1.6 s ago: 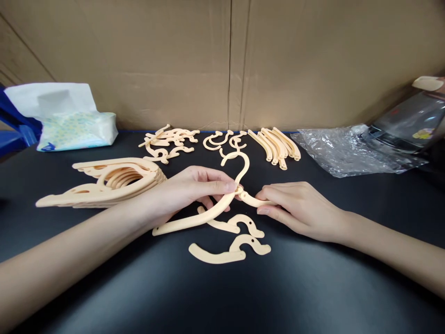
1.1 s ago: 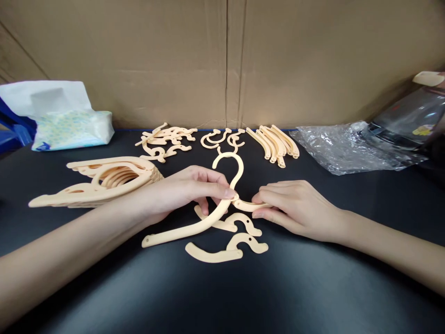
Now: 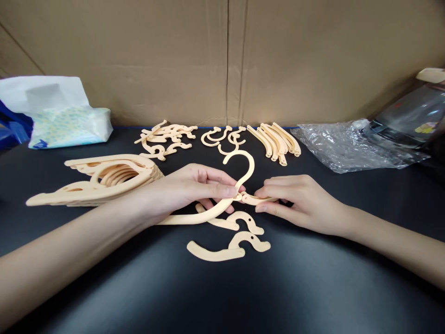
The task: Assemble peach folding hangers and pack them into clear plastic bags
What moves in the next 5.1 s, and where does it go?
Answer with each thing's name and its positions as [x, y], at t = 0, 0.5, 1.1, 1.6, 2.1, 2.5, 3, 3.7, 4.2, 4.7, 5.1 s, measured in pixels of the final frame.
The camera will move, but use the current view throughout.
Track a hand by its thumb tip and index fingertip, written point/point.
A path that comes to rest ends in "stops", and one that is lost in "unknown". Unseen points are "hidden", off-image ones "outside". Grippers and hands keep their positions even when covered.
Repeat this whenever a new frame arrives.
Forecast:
peach folding hanger: [235, 196] [235, 194] [236, 197] [236, 198] [237, 194] [245, 170] [259, 155] [285, 182] [280, 184] stops
peach notched hanger end piece: [231, 222] [231, 222] [231, 222] [231, 222] [231, 222] [231, 222] [231, 222] [231, 222] [231, 222] [230, 208] [197, 206]
left hand: [243, 192]/[245, 198] [241, 189]/[246, 195] [244, 192]/[244, 198] [249, 198]/[237, 201] [245, 195]/[239, 200] [245, 187]/[248, 186] [234, 180]/[236, 180] [250, 204]/[255, 189] [218, 200]/[229, 191] [209, 212]/[228, 206] [219, 210]/[205, 199]
right hand: [258, 210]/[257, 210] [257, 209]/[257, 210] [257, 210]/[257, 211] [257, 210]/[264, 213] [256, 207]/[265, 212] [258, 185]/[271, 197] [269, 170]/[277, 161] [258, 204]/[249, 196] [263, 192]/[254, 188] [265, 188]/[256, 185] [263, 191]/[259, 191]

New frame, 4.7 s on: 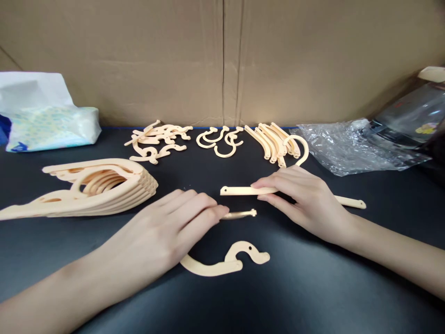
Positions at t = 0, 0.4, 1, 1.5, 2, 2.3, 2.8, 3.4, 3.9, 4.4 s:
peach folding hanger: [280, 187] [279, 189] [277, 192] [278, 194] [275, 198] [275, 199] [275, 199] [276, 201] [276, 202] [276, 198]
peach notched hanger end piece: [226, 216] [191, 215] [188, 223] [196, 213] [205, 221] [206, 224] [207, 222] [212, 222] hidden hidden
left hand: [204, 222]/[224, 215] [214, 221]/[199, 207] [209, 218]/[195, 220] [204, 210]/[193, 229] [222, 228]/[202, 228] [221, 225]/[201, 229] [220, 224]/[202, 230] [222, 228]/[199, 236] [221, 228]/[198, 239] [218, 222]/[209, 217]
right hand: [263, 194]/[254, 191] [261, 198]/[257, 197] [258, 202]/[256, 201] [259, 205]/[255, 206] [257, 211]/[254, 211] [255, 212]/[253, 213] [256, 210]/[254, 213] [257, 214]/[254, 216] [256, 215]/[255, 217] [253, 217]/[250, 214]

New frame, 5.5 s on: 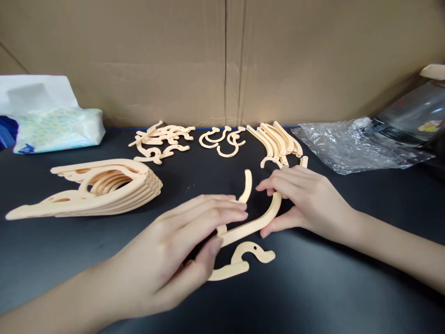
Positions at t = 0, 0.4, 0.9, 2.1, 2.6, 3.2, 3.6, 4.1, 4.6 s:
peach folding hanger: [277, 198] [277, 200] [269, 200] [233, 217] [196, 230] [179, 232] [185, 209] [170, 227] [176, 220]
peach notched hanger end piece: [235, 264] [235, 264] [235, 264] [249, 282] [287, 254] [285, 214] [278, 219] [282, 217] [284, 230]
left hand: [216, 237]/[247, 221] [225, 239]/[248, 222] [209, 219]/[237, 216] [208, 200]/[208, 204] [194, 191]/[206, 191] [188, 193]/[210, 197] [233, 231]/[238, 214] [245, 228]/[245, 227] [244, 230]/[252, 235]
right hand: [259, 237]/[263, 192] [257, 243]/[264, 191] [255, 219]/[276, 189] [263, 255]/[255, 251] [289, 222]/[289, 246] [295, 212]/[294, 222] [281, 211]/[278, 217] [271, 215]/[274, 221] [270, 218]/[277, 229]

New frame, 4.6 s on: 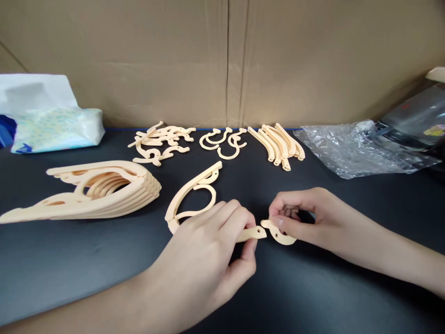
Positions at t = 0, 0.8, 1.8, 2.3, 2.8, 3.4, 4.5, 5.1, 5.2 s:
peach folding hanger: [174, 225] [177, 221] [176, 217] [180, 217] [182, 215] [181, 217] [178, 220] stops
peach notched hanger end piece: [286, 238] [302, 240] [302, 259] [291, 258] [306, 265] [313, 264] [299, 241] [295, 258] [293, 257]
left hand: [244, 236]/[252, 242] [253, 237]/[267, 223] [256, 247]/[265, 247] [255, 246]/[260, 251] [256, 247]/[260, 254] [258, 245]/[260, 255] [255, 244]/[261, 240] [257, 248]/[266, 250] [257, 246]/[265, 249]
right hand: [272, 224]/[278, 236] [266, 223]/[286, 244] [272, 240]/[291, 257] [273, 242]/[296, 259] [273, 244]/[291, 262] [274, 250]/[290, 260] [270, 228]/[276, 240] [271, 251]/[287, 255] [268, 247]/[287, 253]

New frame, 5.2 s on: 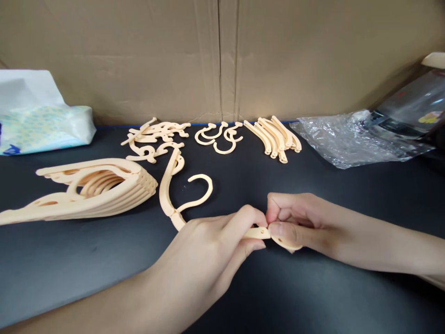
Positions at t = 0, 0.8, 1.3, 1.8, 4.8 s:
peach folding hanger: [176, 216] [201, 218] [223, 219] [271, 235] hidden
peach notched hanger end piece: [290, 246] [277, 190] [270, 203] hidden hidden
left hand: [255, 238]/[262, 241] [249, 236]/[257, 241] [242, 225]/[251, 186] [237, 236]/[252, 183] unknown
right hand: [266, 238]/[285, 242] [295, 206]/[292, 220] [288, 206]/[263, 207] [276, 192]/[263, 190] [276, 221]/[268, 221]

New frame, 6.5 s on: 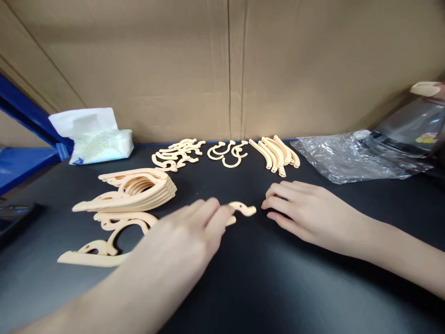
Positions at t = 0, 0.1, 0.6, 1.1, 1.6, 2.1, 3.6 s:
peach notched hanger end piece: [232, 211] [231, 220] [228, 221] [227, 221] [226, 221] [228, 222] [236, 228]
peach notched hanger end piece: hidden hidden hidden [165, 166] [223, 185] [230, 210] [230, 210]
peach hanger hook: [237, 163] [237, 163] [237, 163] [237, 163] [237, 163] [233, 164] [234, 212]
left hand: [214, 219]/[228, 218] [206, 236]/[228, 229] [206, 236]/[223, 231] [209, 241]/[227, 228] [210, 236]/[230, 230] [211, 235]/[231, 232] [229, 255]/[238, 228]
right hand: [271, 213]/[267, 214] [271, 208]/[267, 210] [193, 169]/[197, 167] [173, 165]/[178, 167] [247, 191]/[249, 193] [242, 170]/[238, 167] [267, 147]/[280, 139]

